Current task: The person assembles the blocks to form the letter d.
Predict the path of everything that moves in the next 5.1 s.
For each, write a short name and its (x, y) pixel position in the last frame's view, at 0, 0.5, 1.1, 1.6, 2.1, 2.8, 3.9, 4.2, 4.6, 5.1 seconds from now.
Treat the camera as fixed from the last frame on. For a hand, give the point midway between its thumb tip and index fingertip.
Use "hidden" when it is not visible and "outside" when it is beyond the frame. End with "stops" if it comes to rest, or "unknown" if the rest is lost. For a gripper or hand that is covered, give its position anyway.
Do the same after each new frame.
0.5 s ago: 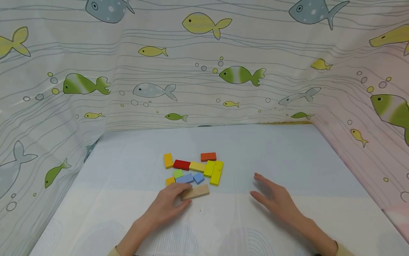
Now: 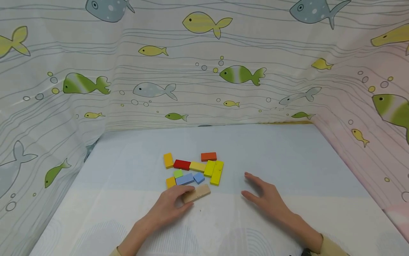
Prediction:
long plain wooden block: (196, 194) (200, 199) (206, 202) (205, 203) (206, 203) (210, 203) (230, 208) (238, 207) (247, 207) (258, 203)
long yellow block: (217, 173) (217, 173) (217, 173) (217, 173) (217, 173) (220, 175) (235, 176) (241, 175) (248, 173) (256, 171)
left hand: (190, 198) (195, 203) (201, 205) (200, 204) (202, 204) (206, 204) (225, 210) (233, 209) (242, 208) (253, 204)
right hand: (240, 184) (232, 181) (223, 177) (216, 175) (215, 176) (219, 177) (234, 177) (240, 176) (247, 174) (256, 172)

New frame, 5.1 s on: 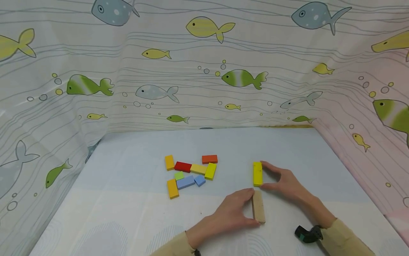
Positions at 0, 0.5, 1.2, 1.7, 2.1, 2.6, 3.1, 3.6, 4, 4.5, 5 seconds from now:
right hand: (257, 175) (260, 175) (259, 175) (258, 177) (258, 177) (259, 185) (259, 188) stops

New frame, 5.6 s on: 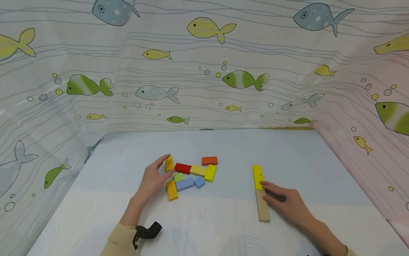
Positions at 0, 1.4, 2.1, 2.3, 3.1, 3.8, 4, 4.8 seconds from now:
short orange-yellow block: (169, 164) (169, 163) (169, 163) (169, 163) (170, 160) (186, 162) (196, 162) (230, 162)
left hand: (168, 164) (163, 164) (163, 164) (163, 163) (163, 161) (180, 162) (191, 163) (225, 161)

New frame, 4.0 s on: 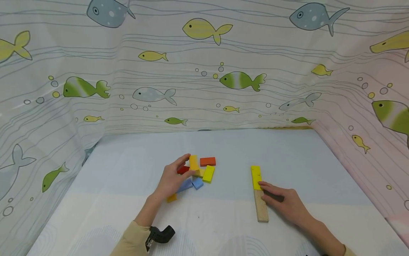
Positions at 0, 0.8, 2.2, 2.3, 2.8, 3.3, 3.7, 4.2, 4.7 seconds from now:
short orange-yellow block: (194, 163) (228, 163) (252, 158) stops
left hand: (189, 164) (223, 162) (248, 157) stops

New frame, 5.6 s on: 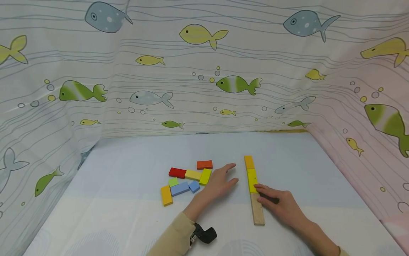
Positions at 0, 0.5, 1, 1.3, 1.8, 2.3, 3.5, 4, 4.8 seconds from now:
left hand: (234, 172) (225, 178) (210, 181) (197, 184) (172, 187) (165, 192) (162, 195) stops

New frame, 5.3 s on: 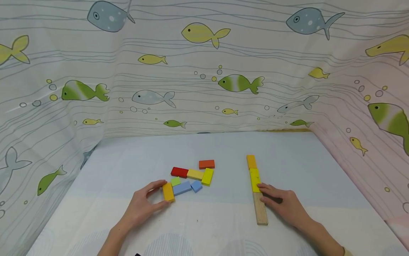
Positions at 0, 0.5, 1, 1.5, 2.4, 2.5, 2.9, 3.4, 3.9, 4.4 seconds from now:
short orange-yellow block: (168, 192) (173, 189) (186, 186) (201, 181) (222, 174) (225, 173) (233, 170) (240, 166) (244, 159) (247, 154)
left hand: (164, 193) (169, 191) (181, 186) (197, 183) (218, 175) (221, 174) (228, 171) (236, 166) (241, 158) (244, 153)

